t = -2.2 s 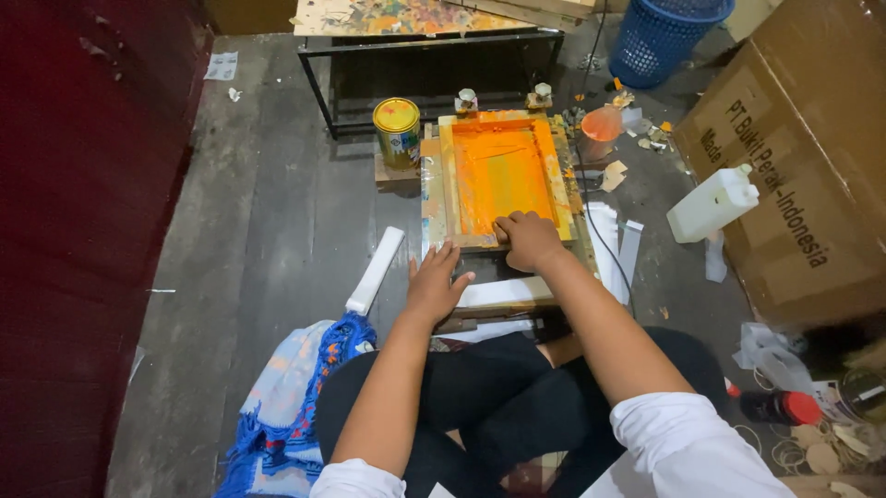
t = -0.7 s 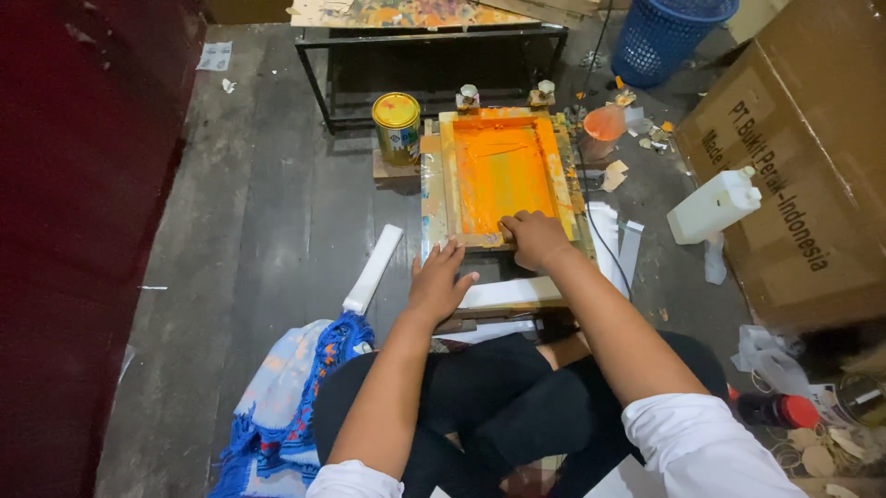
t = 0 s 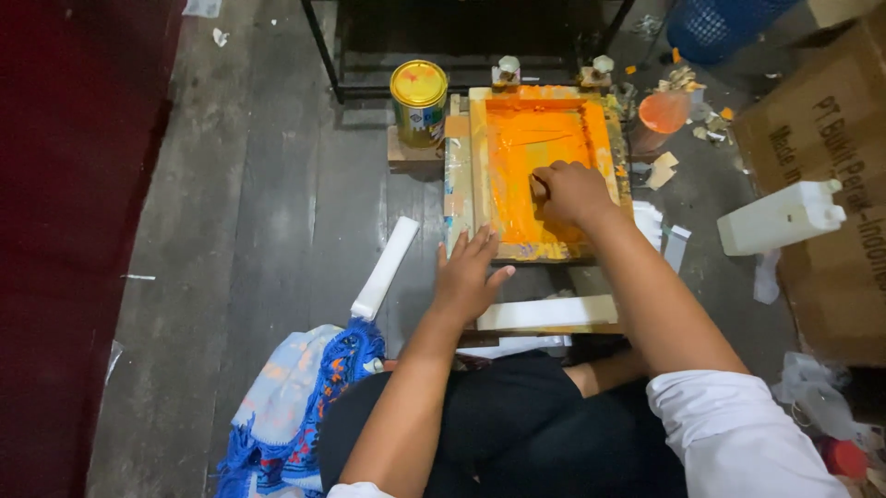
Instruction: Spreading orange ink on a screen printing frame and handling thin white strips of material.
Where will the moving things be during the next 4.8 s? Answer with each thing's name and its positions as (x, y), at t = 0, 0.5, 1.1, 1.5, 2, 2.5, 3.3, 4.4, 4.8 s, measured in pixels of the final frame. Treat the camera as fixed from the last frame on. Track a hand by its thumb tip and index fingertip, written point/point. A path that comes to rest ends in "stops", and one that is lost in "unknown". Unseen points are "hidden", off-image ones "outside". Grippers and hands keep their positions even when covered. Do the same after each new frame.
small wooden squeegee: (552, 185) (556, 230) (557, 221) (546, 188) (557, 232) (564, 227) (549, 206) (552, 187) (556, 215)
right hand: (553, 200)/(540, 178) (556, 245)/(541, 227) (553, 244)/(544, 224) (540, 200)/(532, 181) (554, 250)/(549, 245) (561, 242)/(554, 226) (545, 235)/(537, 196) (542, 195)/(542, 184) (552, 238)/(547, 221)

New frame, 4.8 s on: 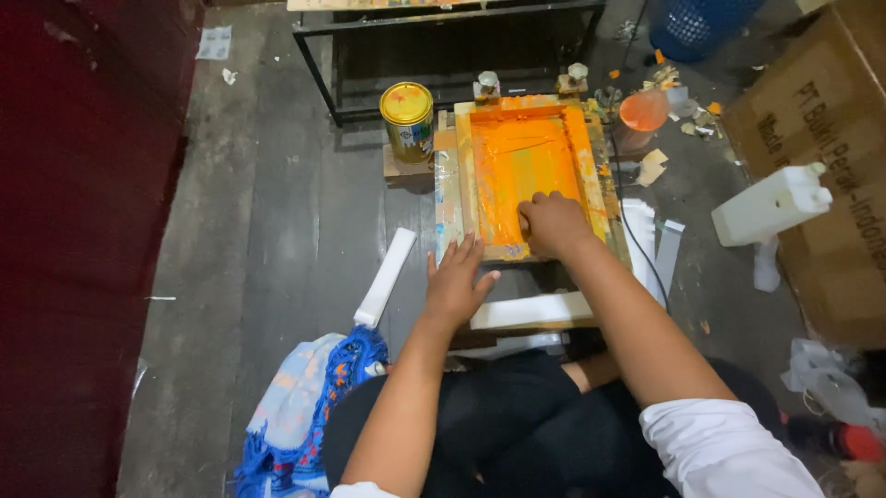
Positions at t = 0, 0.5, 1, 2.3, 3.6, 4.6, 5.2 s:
wooden screen printing frame with orange ink: (529, 174) (531, 176) (522, 176) (533, 181) (539, 164) (540, 160) (537, 169)
small wooden squeegee: (539, 217) (545, 236) (527, 189) (598, 239) (626, 204) (628, 195) (619, 215)
translucent white strip: hidden hidden hidden hidden (534, 251) (522, 245) (506, 281)
left hand: (498, 274)/(481, 241) (496, 279)/(479, 251) (497, 270)/(481, 240) (476, 274)/(460, 254) (501, 287)/(499, 272) (510, 272)/(517, 265) (456, 292)/(467, 276)
right hand: (537, 240)/(531, 224) (545, 248)/(529, 227) (523, 218)/(516, 187) (584, 257)/(564, 222) (569, 233)/(592, 200) (566, 229)/(602, 191) (567, 242)/(588, 203)

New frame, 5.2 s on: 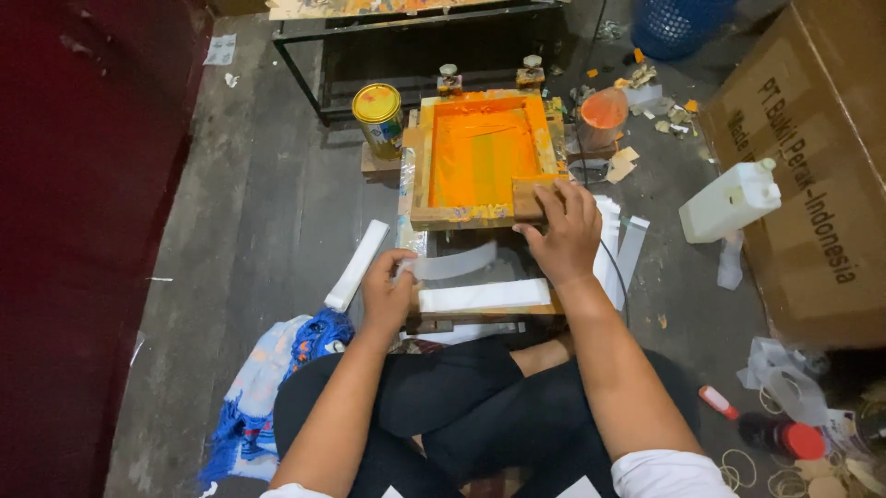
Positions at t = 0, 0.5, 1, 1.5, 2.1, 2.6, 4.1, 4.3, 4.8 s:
small wooden squeegee: (540, 196) (531, 224) (519, 217) stops
translucent white strip: (451, 263) (466, 264) (466, 255) (476, 233) (479, 233) (490, 242) (481, 246) (472, 243) (455, 241)
left hand: (407, 273)/(416, 258) (421, 266)/(425, 255) (424, 254)/(427, 244) (415, 248)/(422, 238) (416, 248)/(421, 241) (432, 256)/(437, 257) (427, 252)/(433, 254) (418, 248)/(427, 250) (403, 244)/(408, 244)
right hand: (520, 228)/(535, 189) (526, 250)/(518, 209) (471, 281)/(469, 221) (487, 245)/(481, 231) (509, 213)/(495, 239) (471, 244)/(467, 243) (481, 246)/(474, 237) (487, 241)/(480, 229) (499, 232)/(491, 218)

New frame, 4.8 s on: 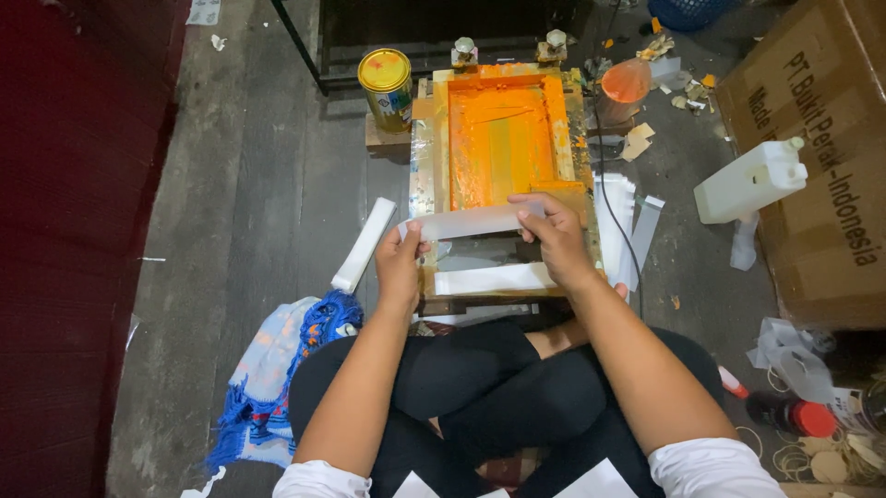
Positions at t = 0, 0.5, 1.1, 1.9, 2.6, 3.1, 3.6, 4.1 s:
translucent white strip: (472, 221) (468, 221) (462, 219) (457, 222) (426, 254) (433, 255) (447, 252) (460, 244)
left hand: (414, 224)/(419, 224) (412, 224)/(417, 224) (408, 222)/(412, 220) (415, 220)/(418, 208) (469, 254)/(473, 229) (470, 256)/(473, 236) (467, 254)/(468, 233) (463, 250)/(463, 226)
right hand: (520, 213)/(511, 197) (524, 210)/(512, 197) (525, 209)/(515, 195) (522, 213)/(515, 200) (489, 257)/(482, 234) (494, 255)/(494, 241) (509, 243)/(511, 232) (524, 227)/(528, 219)

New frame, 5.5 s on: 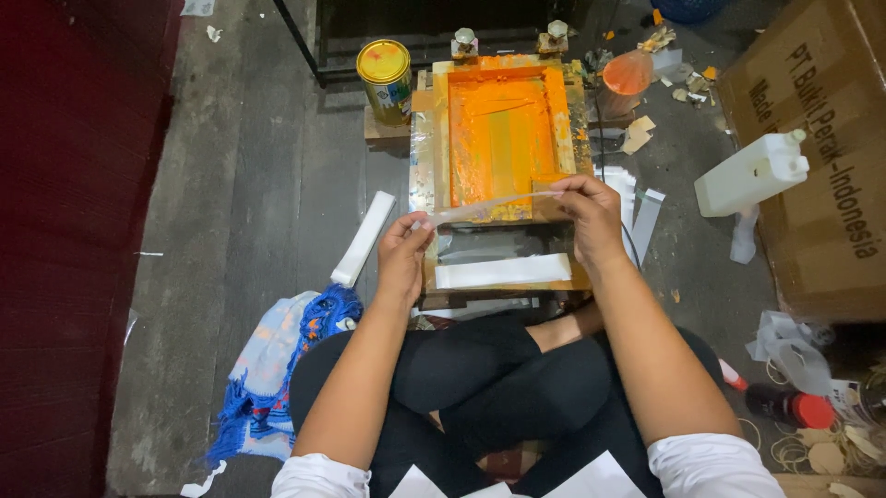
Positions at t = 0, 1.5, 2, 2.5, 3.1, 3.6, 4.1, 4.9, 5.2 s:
translucent white strip: (487, 206) (494, 201) (497, 202) (497, 204) (517, 208) (544, 236) (524, 227) (478, 233) (473, 240)
left hand: (431, 225)/(425, 213) (429, 231)/(425, 203) (430, 226)/(424, 209) (430, 227)/(424, 211) (441, 229)/(437, 212) (475, 255)/(475, 234) (446, 247)/(445, 230) (414, 247)/(409, 234) (409, 250)/(402, 234)
right hand: (555, 199)/(554, 187) (551, 190)/(562, 178) (551, 192)/(560, 170) (554, 194)/(558, 174) (517, 212)/(513, 204) (478, 242)/(465, 226) (494, 231)/(480, 215) (528, 224)/(512, 207) (534, 240)/(517, 221)

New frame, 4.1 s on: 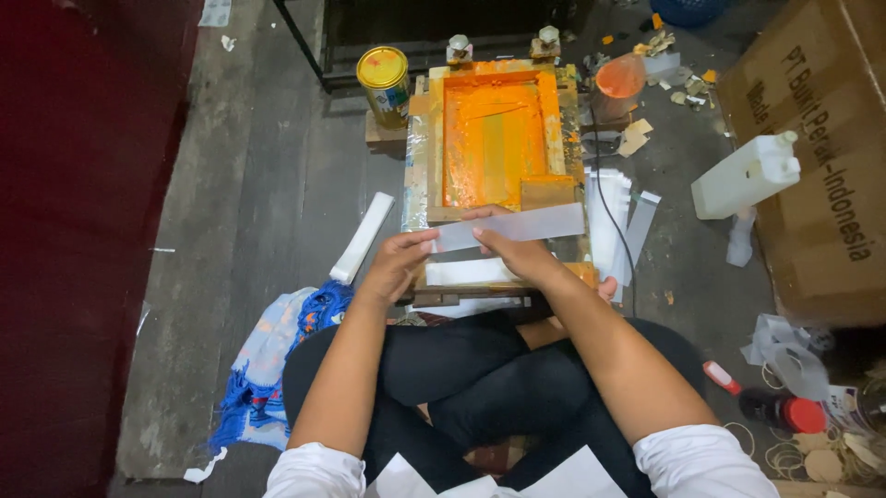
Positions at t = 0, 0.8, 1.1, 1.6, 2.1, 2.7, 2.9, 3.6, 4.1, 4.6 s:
translucent white strip: (507, 227) (462, 233) (458, 239) (459, 240) (463, 244) (464, 242) (464, 242) (444, 249) (424, 254) (437, 257)
left hand: (431, 246)/(433, 230) (402, 246)/(398, 234) (398, 249)/(392, 234) (404, 252)/(398, 236) (406, 255)/(398, 231) (402, 246)/(397, 225) (399, 244)/(397, 225) (427, 252)/(427, 232) (453, 268)/(457, 241) (438, 264)/(439, 235)
right hand: (476, 230)/(464, 215) (508, 223)/(494, 207) (513, 238)/(499, 221) (521, 237)/(515, 221) (520, 239)/(516, 227) (517, 236)/(514, 227) (517, 237)/(515, 226) (503, 255)/(499, 240) (486, 270)/(481, 253) (496, 263)/(496, 256)

